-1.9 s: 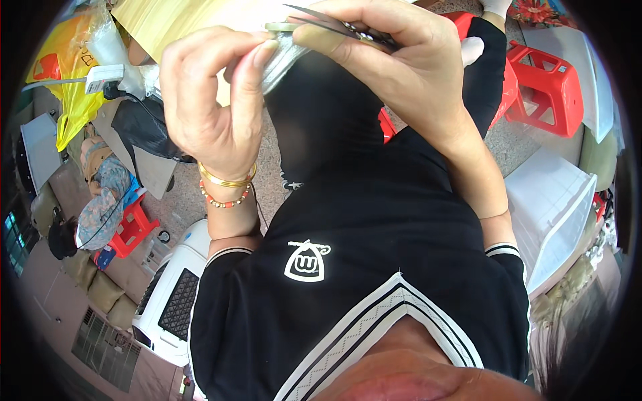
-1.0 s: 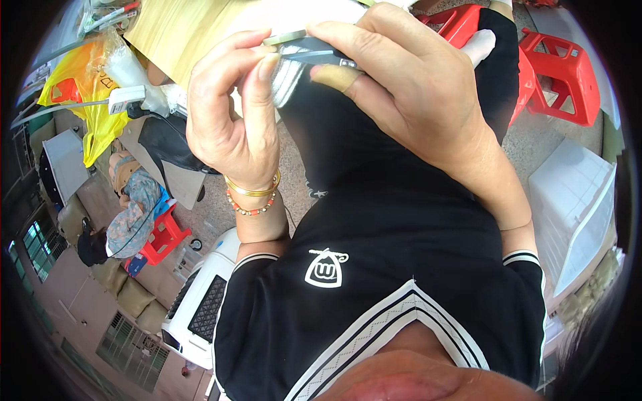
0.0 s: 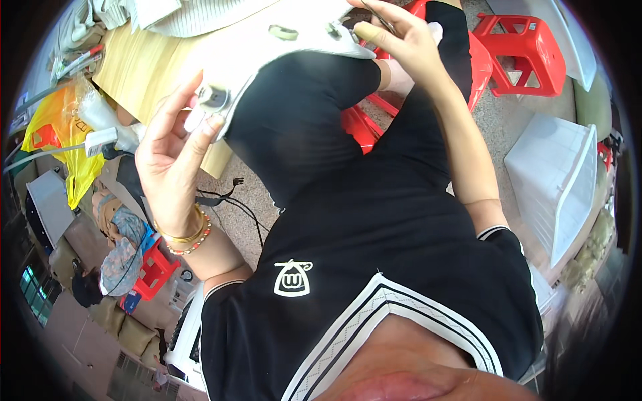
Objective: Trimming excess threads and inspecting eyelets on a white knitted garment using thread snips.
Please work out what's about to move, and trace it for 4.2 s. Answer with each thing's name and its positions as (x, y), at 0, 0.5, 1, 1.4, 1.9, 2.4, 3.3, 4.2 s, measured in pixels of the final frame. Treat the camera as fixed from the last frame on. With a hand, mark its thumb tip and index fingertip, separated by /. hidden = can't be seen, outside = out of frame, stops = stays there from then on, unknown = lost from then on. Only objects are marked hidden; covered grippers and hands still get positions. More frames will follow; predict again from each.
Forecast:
black thread snips: (379, 18) (358, 38) (361, 42) (361, 26) (360, 27) (546, 35) (432, 113) (366, 57)
white knitted cardigan with buttons: (266, 45) (260, 51) (201, 64) (203, 69) (202, 60) (297, 11) (267, 79) (252, 70)
left hand: (215, 122)/(196, 77) (145, 125)/(135, 98) unknown
right hand: (354, 30)/(349, 5) (355, 47)/(340, 30) (353, 63)/(339, 28) (354, 42)/(345, 30) (351, 37)/(341, 26) (517, 27)/(520, 17) (427, 122)/(413, 115) (342, 72)/(325, 47)

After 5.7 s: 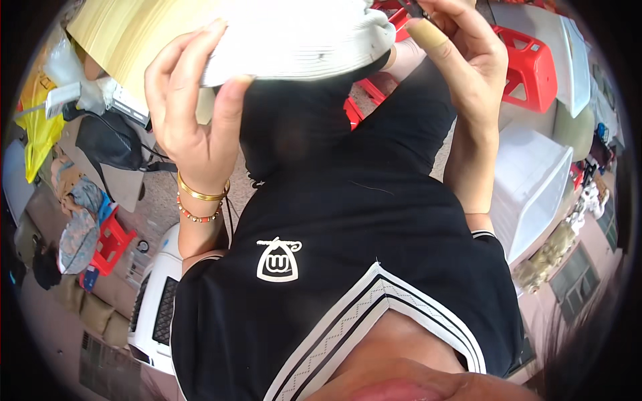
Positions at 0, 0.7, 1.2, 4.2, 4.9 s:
black thread snips: (416, 10) (324, 64) (378, 41) (487, 128) (496, 89)
white knitted cardigan with buttons: (296, 38) (261, 42) (267, 45) hidden hidden
left hand: (252, 74)/(221, 32) (221, 74)/(192, 36) (195, 85)/(165, 64) unknown
right hand: (398, 26)/outside (329, 82)/(334, 33) (369, 66)/(384, 19) (475, 101)/(474, 92) (487, 82)/(485, 70)

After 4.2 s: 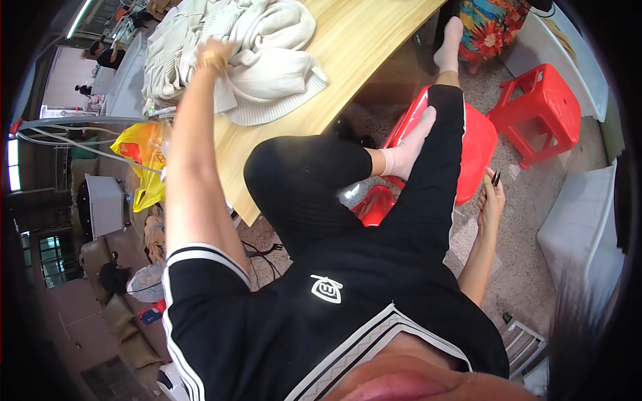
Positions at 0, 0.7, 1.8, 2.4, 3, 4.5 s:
black thread snips: (496, 180) (472, 139) (454, 133) (345, 114) (318, 170) (273, 200)
white knitted cardigan with buttons: (269, 60) (224, 100) (198, 136) (234, 137) (237, 186) (243, 188)
left hand: (190, 40)/(172, 45) (182, 171)/(185, 145) (91, 230)/(103, 200) (216, 155)/(214, 143) (259, 219)/(253, 210) (257, 213)/(245, 206)
right hand: (472, 161)/(471, 152) (459, 137)/(456, 127) (439, 135)/(433, 124) (332, 121)/(321, 117) (304, 177)/(290, 159) (288, 209)/(266, 185)

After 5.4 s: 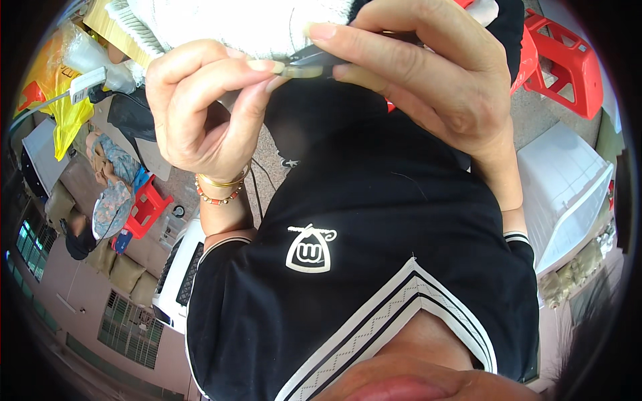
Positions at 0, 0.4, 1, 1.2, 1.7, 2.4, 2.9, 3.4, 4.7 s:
black thread snips: (319, 61) (323, 50) (434, 17) (417, 16) (366, 17) (356, 16) (360, 15) (345, 16) (378, 28)
white knitted cardigan with buttons: (246, 25) (248, 13) (244, 20) (240, 25) outside outside outside outside outside
left hand: (276, 72)/(259, 64) (275, 70)/(246, 53) (227, 140)/(226, 112) (215, 122)/(210, 100) (285, 43)/(275, 2) (287, 42)/(276, 1) (296, 40)/outside (287, 41)/(273, 1) (284, 59)/(267, 32)
right hand: (332, 63)/(329, 23) (335, 57)/(328, 10) (419, 32)/outside (409, 38)/outside (370, 37)/outside (355, 33)/outside (361, 27)/outside (367, 42)/outside (372, 56)/(399, 16)

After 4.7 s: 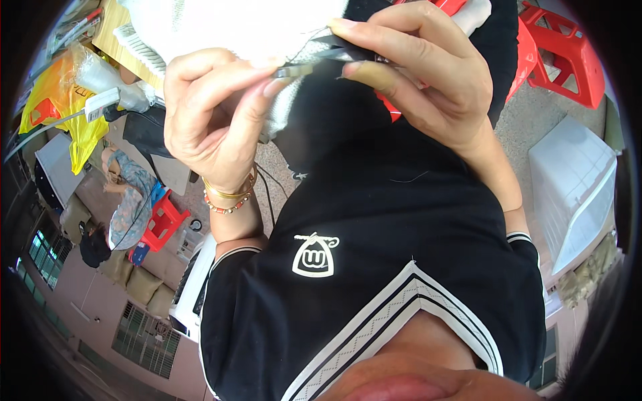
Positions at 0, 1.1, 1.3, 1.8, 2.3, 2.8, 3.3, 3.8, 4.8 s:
black thread snips: (343, 50) (311, 68) (300, 69) outside (407, 22) (338, 56) (340, 54) (314, 51) (350, 59)
white knitted cardigan with buttons: (246, 30) (241, 38) (234, 40) (236, 6) (229, 13) (230, 49) (237, 49) (221, 47) (246, 29)
left hand: (274, 85)/(253, 65) (286, 83)/(252, 72) (282, 82)/(249, 72) (292, 99)/(267, 69) (244, 112)/(237, 96) (212, 118)/(209, 113) (212, 116)/(211, 113) (201, 113)/(198, 105) (278, 82)/(262, 60)
right hand: (345, 75)/(355, 37) (328, 59)/(310, 40) (311, 55)/(286, 33) (402, 24)/outside (395, 40)/(394, 2) (348, 79)/(333, 30) (348, 80)/(335, 29) (330, 71)/(319, 14) (354, 83)/(344, 25)

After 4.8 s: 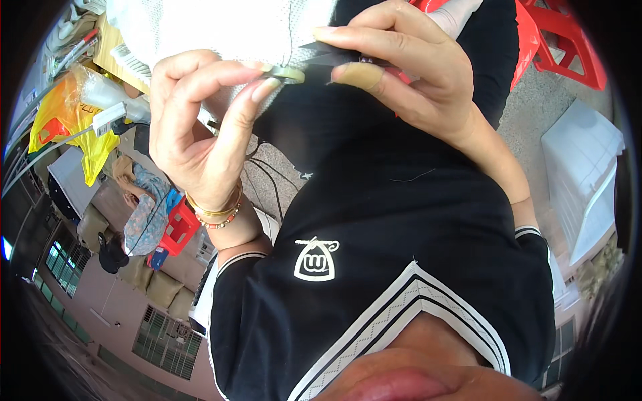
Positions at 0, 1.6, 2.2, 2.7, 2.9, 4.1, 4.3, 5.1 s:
black thread snips: (336, 55) (380, 27) (363, 26) (354, 57) (327, 56) (270, 58) (277, 59) (303, 61)
white knitted cardigan with buttons: (231, 35) (215, 16) (229, 49) (227, 44) (221, 36) (203, 45) (205, 46) (223, 42)
left hand: (269, 84)/(248, 64) (273, 88)/(262, 60) (212, 123)/(203, 118) (208, 81)/(200, 44) (242, 80)/(218, 56) (231, 81)/(200, 72) (232, 81)/(200, 72) (250, 82)/(217, 72)
right hand: (343, 79)/(324, 20) (361, 46)/(356, 6) (353, 52)/(346, 7) (343, 80)/(331, 34) (335, 80)/(307, 35) (298, 71)/(254, 36) (303, 72)/(260, 36) (326, 76)/(292, 38)

